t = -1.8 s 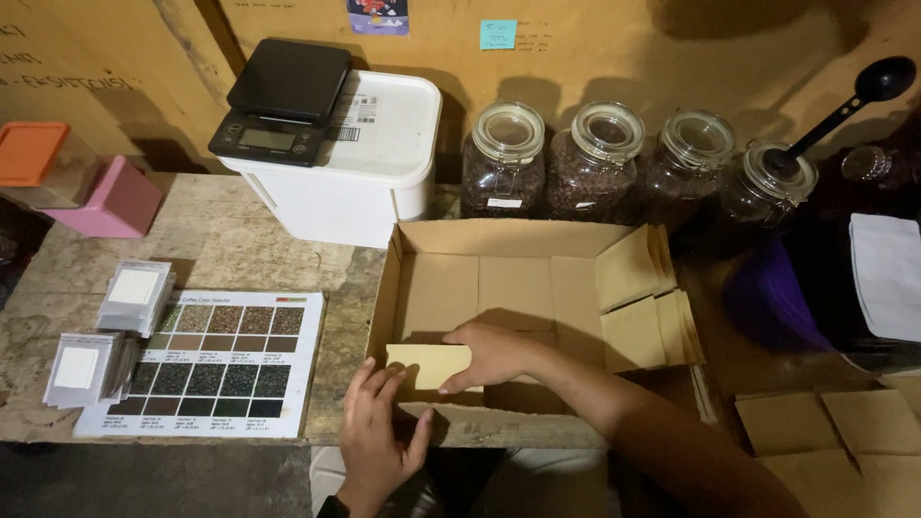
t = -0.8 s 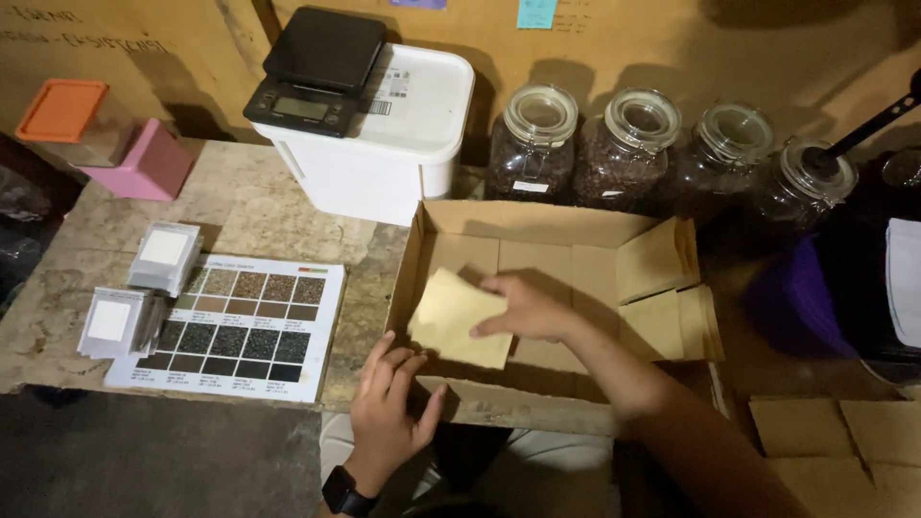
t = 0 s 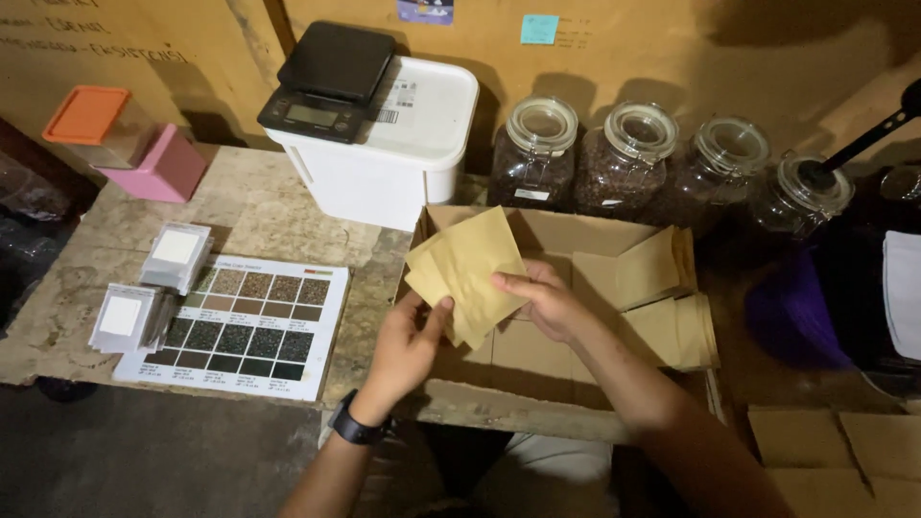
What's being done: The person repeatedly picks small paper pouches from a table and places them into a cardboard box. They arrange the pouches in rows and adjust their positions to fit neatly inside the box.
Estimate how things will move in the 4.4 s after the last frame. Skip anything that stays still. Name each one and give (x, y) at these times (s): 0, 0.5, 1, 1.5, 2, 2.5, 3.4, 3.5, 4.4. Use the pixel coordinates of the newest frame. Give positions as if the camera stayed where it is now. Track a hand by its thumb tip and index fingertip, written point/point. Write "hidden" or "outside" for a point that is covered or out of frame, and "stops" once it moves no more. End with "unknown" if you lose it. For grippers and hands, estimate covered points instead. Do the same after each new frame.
bunch of tan paper pouches: (468, 276) (470, 277) (487, 283) (497, 320) (502, 352) (515, 352) (532, 353) (532, 353) (521, 363)
tan paper pouch: hidden hidden (429, 295) (417, 290) (494, 254) (612, 246) (653, 266) stops
left hand: (447, 298)/(450, 305) (440, 278)/(435, 293) (433, 295)/(421, 287) (409, 296)/(408, 286) (482, 265)/(485, 249) (603, 267)/(600, 252) (648, 315)/(638, 255) (649, 317)/(639, 255) (636, 370)/(610, 343)
right hand: (493, 281)/(485, 276) (486, 287)/(482, 272) (489, 290)/(489, 275) (492, 332)/(497, 316) (490, 352)/(500, 329) (526, 372)/(526, 342) (531, 369)/(542, 366) (532, 371)/(544, 368) (525, 382)/(519, 332)

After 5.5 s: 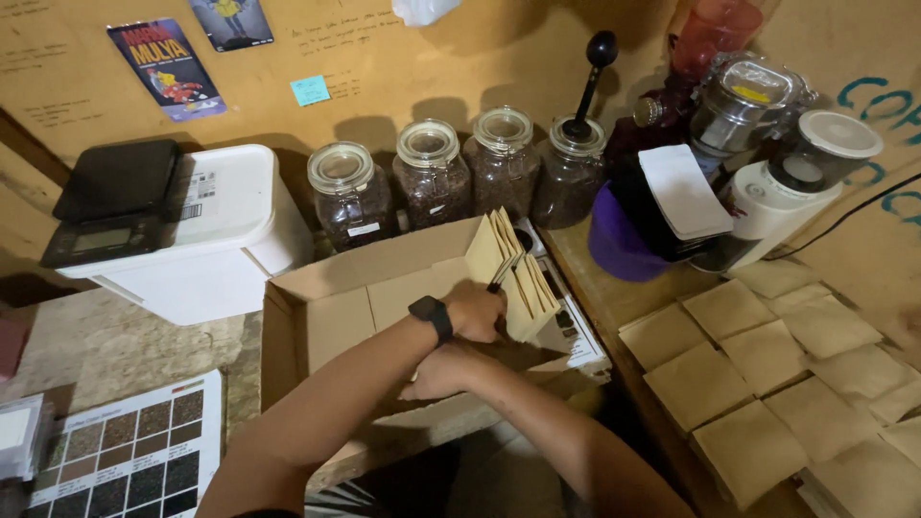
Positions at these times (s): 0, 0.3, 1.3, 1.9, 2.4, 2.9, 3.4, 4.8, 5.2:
bunch of tan paper pouches: (413, 377) (409, 376) (402, 295) (408, 294) (413, 293) (426, 333) (458, 326) (460, 311) (470, 313)
tan paper pouch: hidden hidden hidden (322, 270) (339, 288) (413, 258) (480, 246) stops
left hand: (494, 334)/(486, 327) (497, 335)/(483, 323) (364, 285)/(369, 294) (318, 271)/(333, 274) (354, 282)/(356, 288) (408, 257)/(410, 258) (490, 272)/(469, 265) (411, 263)/(434, 272) (407, 304)/(416, 295)
right hand: (404, 395)/(403, 361) (403, 395)/(398, 356) (434, 301)/(435, 295) (436, 296)/(445, 292) (410, 308)/(425, 285) (423, 356)/(428, 330) (456, 344)/(460, 320) (454, 324)/(467, 311) (456, 316)/(466, 305)

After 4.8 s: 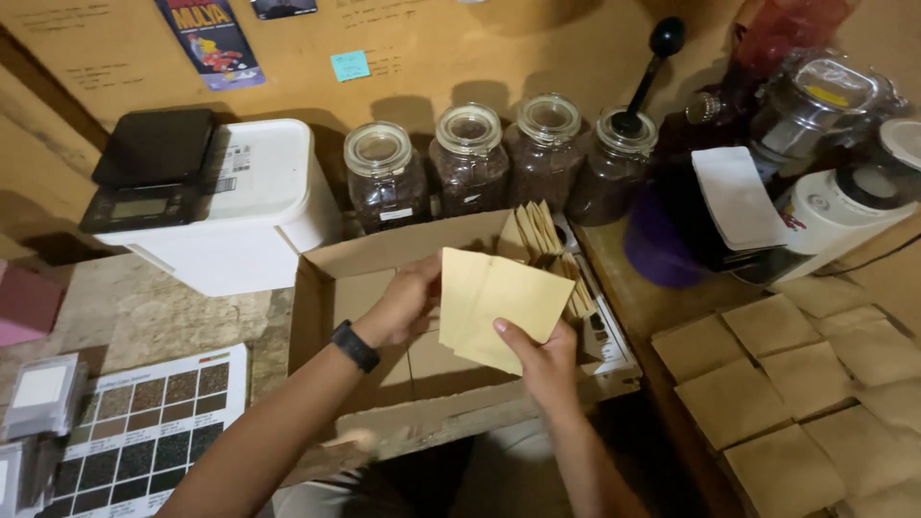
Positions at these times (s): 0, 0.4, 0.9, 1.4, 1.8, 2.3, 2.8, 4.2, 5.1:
bunch of tan paper pouches: (501, 308) (510, 311) (481, 351) (482, 354) (479, 349) (479, 353) (477, 351) (480, 346) (510, 327)
tan paper pouch: hidden (441, 298) (421, 257) (492, 280) (499, 259) (529, 243) (523, 249) (519, 237) (519, 237)
left hand: (450, 253)/(471, 264) (445, 296)/(453, 286) (408, 261)/(399, 265) (477, 263)/(461, 250) (471, 265)/(475, 258) (484, 255)/(491, 255) (519, 292)/(506, 254) (513, 335)/(517, 310) (503, 321)/(508, 302)
right hand: (494, 321)/(507, 308) (496, 313)/(506, 301) (472, 368)/(477, 350) (476, 366)/(478, 342) (475, 361)/(475, 336) (474, 366)/(475, 340) (472, 362)/(472, 332) (477, 361)/(479, 341) (494, 337)/(501, 328)

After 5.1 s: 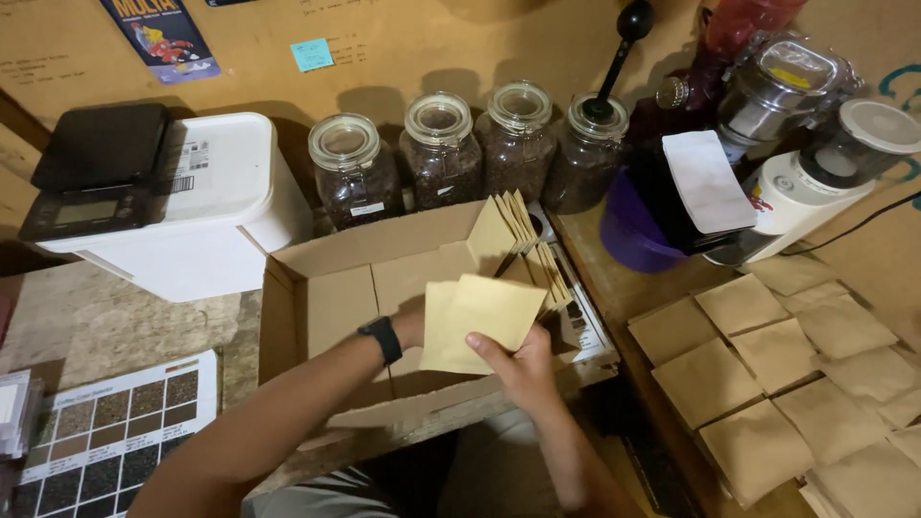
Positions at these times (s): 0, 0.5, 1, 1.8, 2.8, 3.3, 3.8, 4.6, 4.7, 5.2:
bunch of tan paper pouches: (482, 324) (491, 302) (484, 302) (463, 321) (462, 319) (463, 318) (467, 322) stops
tan paper pouch: hidden hidden (441, 278) (454, 235) (485, 229) (484, 232) (482, 234) (479, 230) (495, 226) (494, 226)
left hand: (478, 317)/(483, 297) (442, 295)/(460, 298) (426, 290)/(434, 294) (431, 249)/(429, 252) (488, 277)/(479, 267) (486, 295)/(483, 292) (471, 296)/(472, 291) (482, 284)/(469, 232) (481, 285)/(476, 230) (482, 288)/(478, 236)
right hand: (467, 335)/(474, 325) (483, 307)/(493, 295) (472, 311)/(483, 298) (457, 329)/(471, 328) (457, 335)/(466, 322) stops

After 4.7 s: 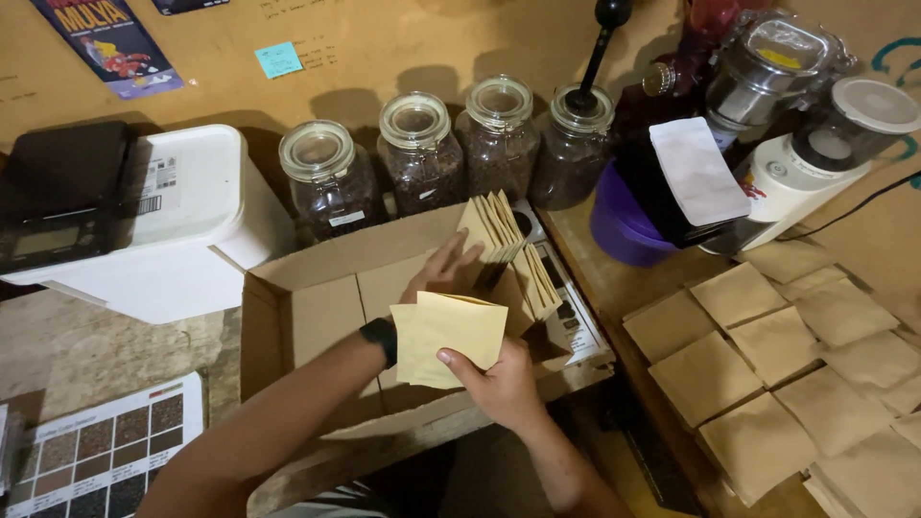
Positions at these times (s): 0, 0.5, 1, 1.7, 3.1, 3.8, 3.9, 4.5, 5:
bunch of tan paper pouches: (452, 338) (453, 339) (478, 311) (555, 332) (620, 333) (570, 319) (579, 319) (589, 329) (585, 329)
tan paper pouch: hidden hidden hidden (416, 281) (478, 242) (465, 250) (465, 250) (465, 250) hidden
tan paper pouch: hidden hidden hidden hidden hidden (525, 319) (508, 329) (416, 241) (473, 247)
left hand: (467, 295)/(458, 236) (468, 297)/(461, 242) (427, 278)/(450, 282) (399, 277)/(399, 286) (485, 281)/(462, 247) (505, 329)/(515, 321) (496, 335)/(506, 337) (409, 253)/(406, 252) (485, 290)/(461, 255)
right hand: (445, 356)/(452, 332) (446, 356)/(451, 331) (481, 313)/(490, 294) (548, 339)/(564, 314) (621, 335)/(621, 326) (573, 328)/(585, 300) (560, 330)/(570, 302) (587, 336)/(589, 315) (581, 335)/(583, 310)

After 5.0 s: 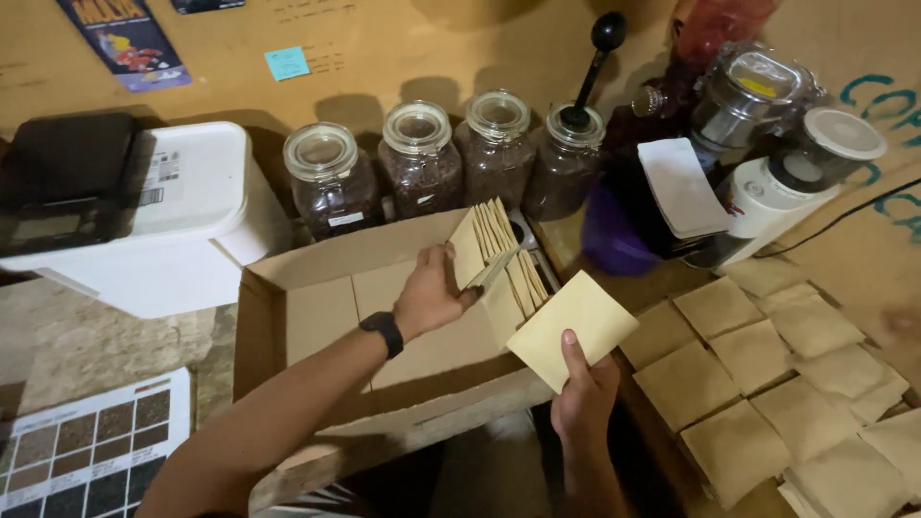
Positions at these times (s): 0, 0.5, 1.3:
bunch of tan paper pouches: (571, 329) (570, 329) (488, 330)
tan paper pouch: (466, 250) (466, 249) (445, 254)
left hand: (476, 292)/(455, 258) (475, 287)/(448, 249) (458, 353)/(459, 343)
right hand: (568, 334)/(571, 312) (566, 335)/(568, 312) (495, 347)/(504, 325)

